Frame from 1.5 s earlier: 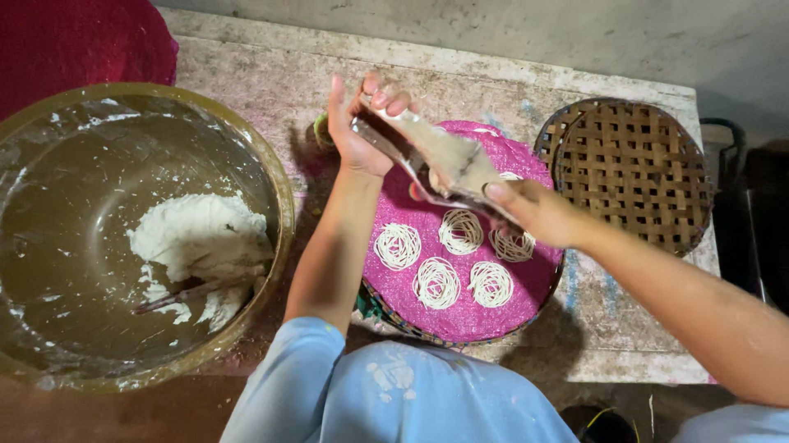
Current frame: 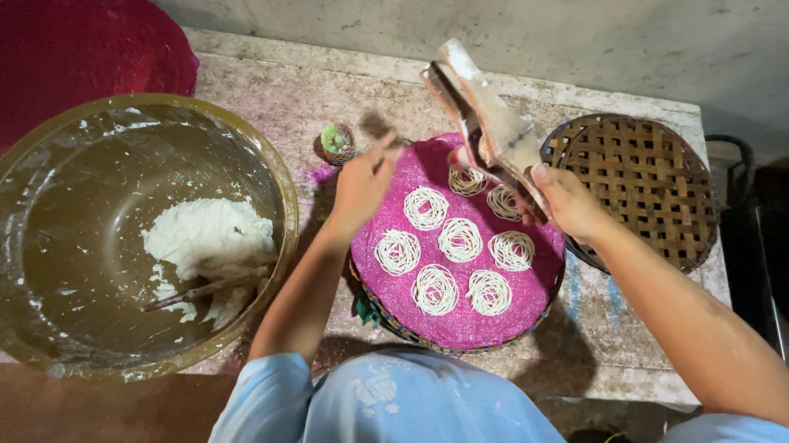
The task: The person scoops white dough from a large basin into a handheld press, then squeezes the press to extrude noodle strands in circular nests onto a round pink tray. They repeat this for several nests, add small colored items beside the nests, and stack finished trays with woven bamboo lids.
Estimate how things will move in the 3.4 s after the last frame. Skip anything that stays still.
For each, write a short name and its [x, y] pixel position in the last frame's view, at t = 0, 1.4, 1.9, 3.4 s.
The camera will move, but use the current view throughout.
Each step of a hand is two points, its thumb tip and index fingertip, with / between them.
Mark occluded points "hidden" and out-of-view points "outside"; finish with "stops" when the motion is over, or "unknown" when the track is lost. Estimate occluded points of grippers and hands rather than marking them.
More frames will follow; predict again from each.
handheld noodle press: [491, 129] [433, 104] [495, 82] [576, 330]
left hand: [398, 154]/[398, 129] [353, 37]/[399, 41] [400, 105]/[398, 91] [356, 151]/[339, 132]
right hand: [532, 162]/[515, 194] [479, 124]/[486, 125] [525, 117]/[514, 137] [617, 377]/[649, 379]

